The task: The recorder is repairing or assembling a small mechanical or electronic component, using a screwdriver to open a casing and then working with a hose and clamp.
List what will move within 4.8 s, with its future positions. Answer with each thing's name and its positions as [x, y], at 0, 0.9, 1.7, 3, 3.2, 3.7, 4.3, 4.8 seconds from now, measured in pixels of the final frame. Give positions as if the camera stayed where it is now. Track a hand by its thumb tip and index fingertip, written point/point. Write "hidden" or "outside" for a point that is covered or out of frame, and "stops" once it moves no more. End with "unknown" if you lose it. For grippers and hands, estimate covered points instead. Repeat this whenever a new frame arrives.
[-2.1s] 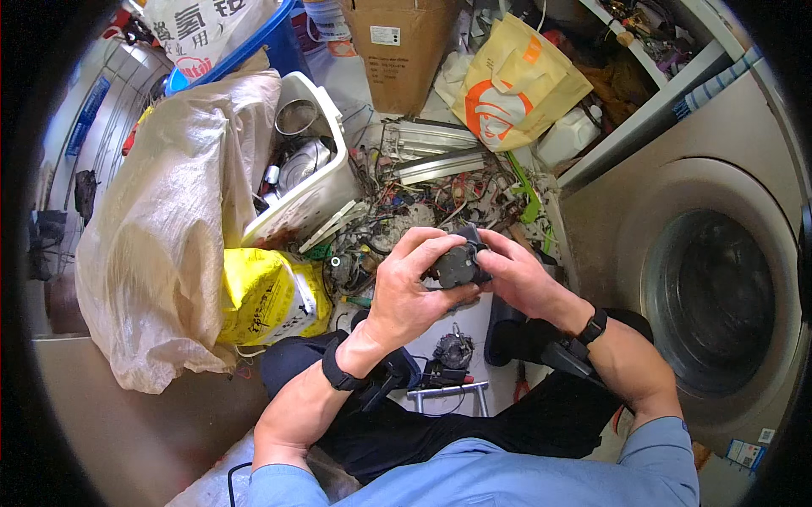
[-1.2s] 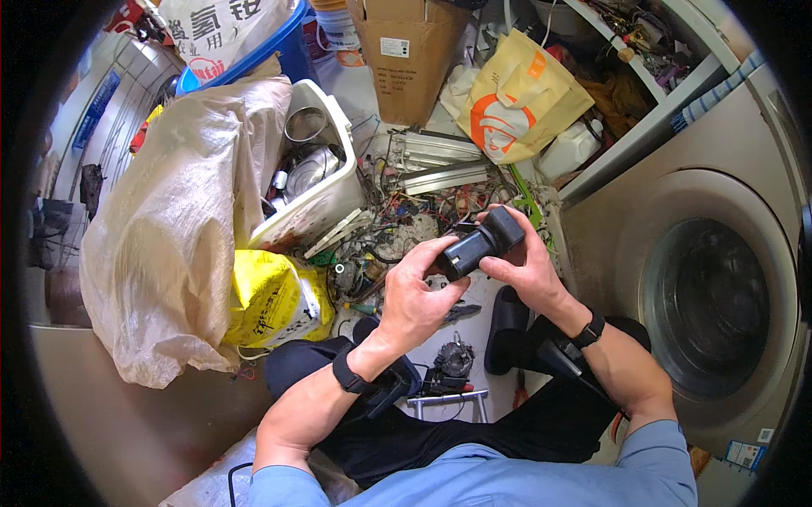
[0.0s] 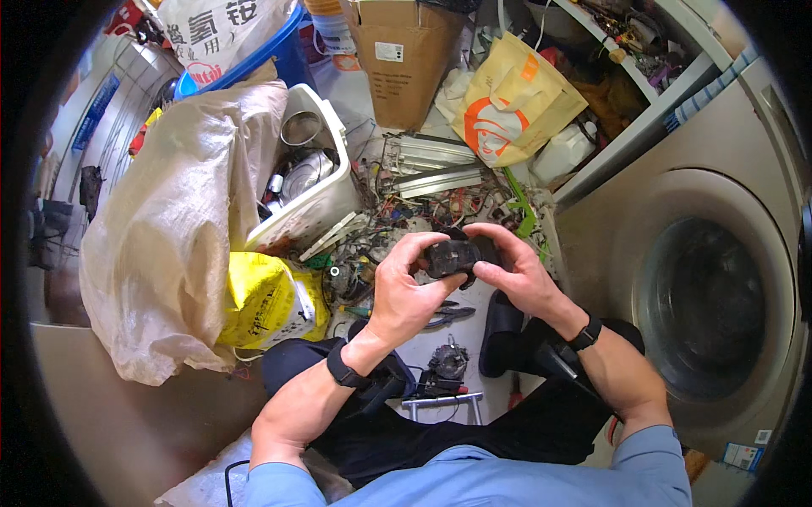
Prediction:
black plastic motor component with rectangular casing: [458, 256] [460, 266] [456, 258] [465, 266] [462, 277] [453, 324] [450, 352] [450, 357]
left hand: [459, 275]/[445, 240] [464, 284]/[457, 249] [445, 253]/[434, 227] [446, 252]/[466, 274] [445, 253]/[464, 280] [438, 303]/[456, 302] [451, 350]/[455, 330] [449, 355]/[450, 347]
right hand: [473, 274]/[468, 228] [475, 289]/[463, 246] [463, 294]/[461, 234] [486, 250]/[470, 256] [481, 262]/[470, 259] [467, 310]/[456, 301] [461, 340]/[453, 328] [462, 342]/[455, 340]

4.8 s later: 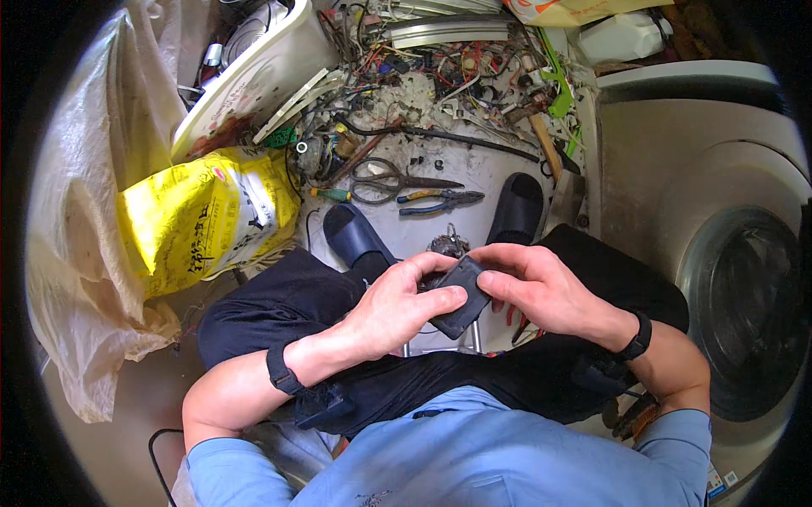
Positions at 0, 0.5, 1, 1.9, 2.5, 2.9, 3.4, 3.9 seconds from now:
black plastic motor component with rectangular casing: [461, 295] [462, 301] [463, 304] [458, 293] [462, 291] [456, 292] [395, 121] [451, 77]
left hand: [461, 295]/[460, 273] [461, 300]/[460, 282] [462, 303]/[456, 287] [455, 285]/[456, 275] [459, 282]/[454, 271] [474, 295]/[467, 272] [394, 73]/[411, 73] [459, 29]/[475, 31]
right hand: [482, 282]/[469, 268] [483, 284]/[472, 270] [482, 285]/[470, 274] [490, 270]/[467, 265] [494, 266]/[472, 260] [487, 280]/[468, 264] [564, 126]/[551, 116] [656, 217]/[647, 204]

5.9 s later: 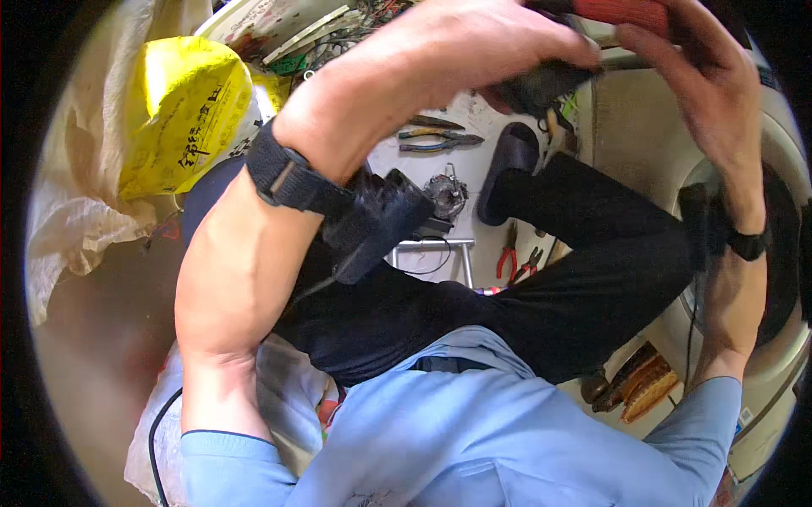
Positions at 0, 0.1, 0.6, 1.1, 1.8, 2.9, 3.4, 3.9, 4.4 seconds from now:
black plastic motor component with rectangular casing: [546, 84] [481, 49] hidden hidden [492, 1] [477, 0] [499, 19] [483, 40] [502, 49]
red-handled screwdriver: [596, 10] hidden hidden hidden outside outside outside outside outside
left hand: [621, 76]/[590, 56] [534, 7]/[523, 23] unknown
right hand: [620, 23]/outside [561, 24]/[547, 15] [410, 261]/[420, 263] [426, 254]/[422, 262] [458, 195]/[458, 204] outside [488, 210]/[492, 208] [459, 218]/[471, 213] [476, 204]/[488, 198]

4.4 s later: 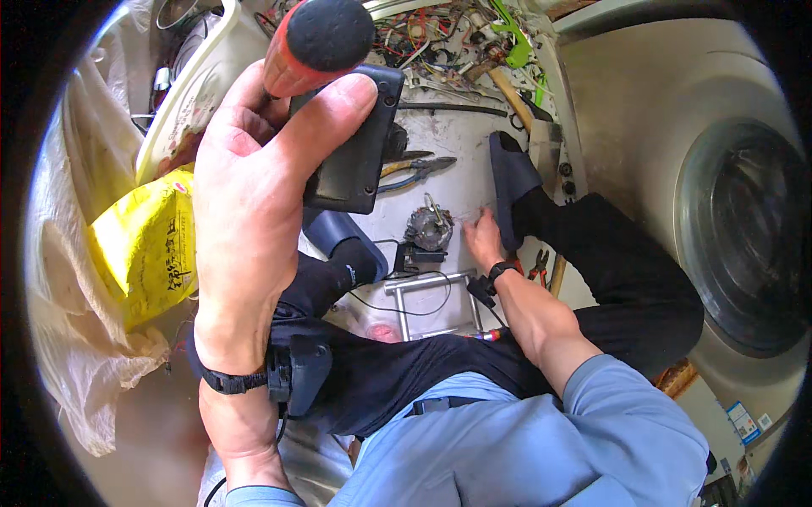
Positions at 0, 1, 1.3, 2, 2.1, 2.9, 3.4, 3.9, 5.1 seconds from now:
black plastic motor component with rectangular casing: [357, 146] [361, 168] [356, 181] [351, 191] [352, 171] [382, 97] [373, 85] [353, 111] [351, 106]
red-handled screwdriver: [299, 61] [309, 90] [311, 106] [311, 114] [311, 93] [338, 48] [322, 29] [301, 58] [293, 85]
left hand: [351, 80]/[336, 56] [365, 104]/[344, 71] [358, 114]/[335, 80] [354, 118]/[331, 86] [356, 105]/[333, 72] [405, 57]/[375, 38] [374, 41]/[351, 24] [351, 63]/[328, 42] [356, 81]/[320, 56]
right hand: [467, 222]/[479, 211] [470, 202]/[473, 197] [465, 205]/[480, 199] [463, 204]/[466, 203] [467, 191]/[469, 190] unknown

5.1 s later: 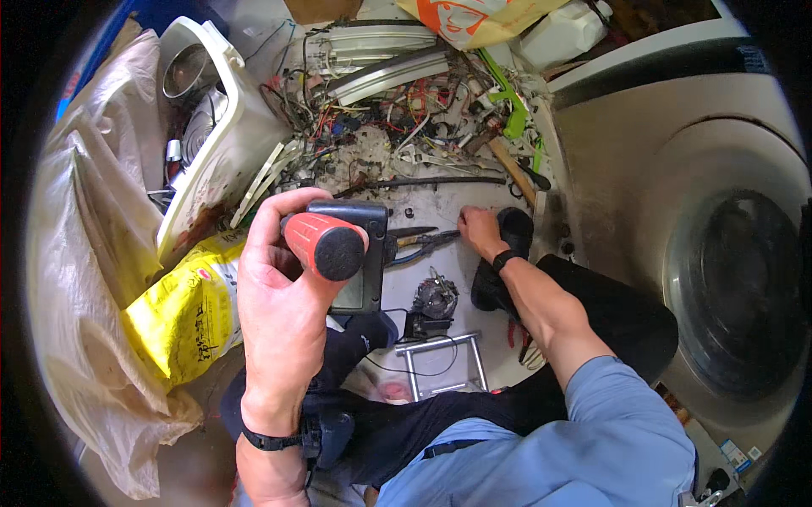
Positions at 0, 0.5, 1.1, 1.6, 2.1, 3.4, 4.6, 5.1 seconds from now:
black plastic motor component with rectangular casing: [362, 260] [380, 275] [369, 272] [378, 250] [352, 248] [314, 253] [312, 218] [314, 257]
red-handled screwdriver: [310, 238] [328, 240] [320, 242] [326, 192] [306, 203] [245, 193] [264, 171] [264, 202]
left hand: [364, 241]/[329, 201] [372, 251]/[342, 199] [364, 247]/[335, 202] [380, 212]/[349, 171] [353, 212]/[327, 180] [305, 222]/[297, 177] [301, 172]/[299, 143] [302, 221]/[286, 174]
right hand: [461, 219]/[464, 218] [457, 223]/[459, 221] [469, 210]/[474, 207] [487, 149]/[486, 142] outside [466, 288]/[474, 289] unknown

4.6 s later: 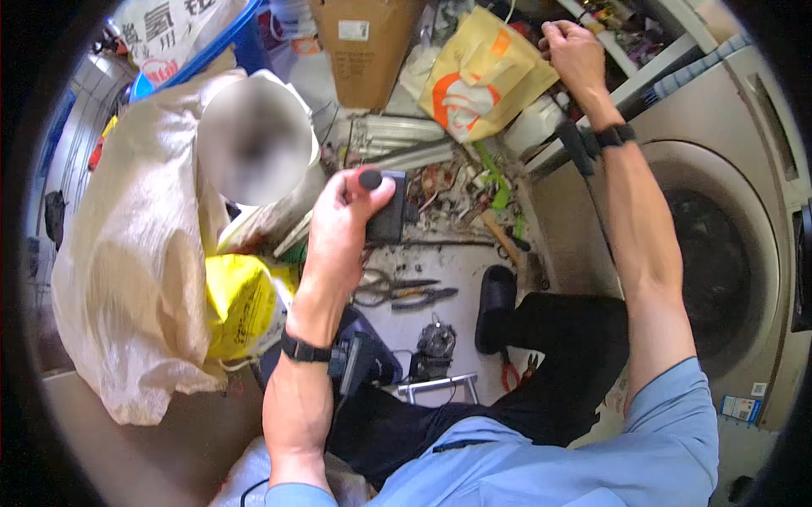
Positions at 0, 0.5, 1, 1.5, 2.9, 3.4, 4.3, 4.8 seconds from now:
black plastic motor component with rectangular casing: [387, 212] [383, 233] [391, 241] [396, 258] [426, 293] [400, 260] [390, 241] [393, 234]
red-handled screwdriver: [367, 183] [365, 197] [418, 249] [499, 191] [461, 287] [456, 281] [437, 271] [442, 266]
left hand: [391, 183]/[384, 175] [388, 206]/[376, 188] [428, 252]/[410, 219] [397, 269]/[387, 223] [434, 284]/[419, 271] [413, 257]/[394, 244] [401, 245]/[385, 227] [402, 235]/[386, 217]
right hand: [551, 30]/[552, 35] [405, 248]/[411, 181] [408, 263]/[413, 229] [528, 188]/[530, 174] [478, 303]/[486, 289] [468, 298]/[471, 281] [464, 294]/[447, 269] [457, 285]/[439, 252]

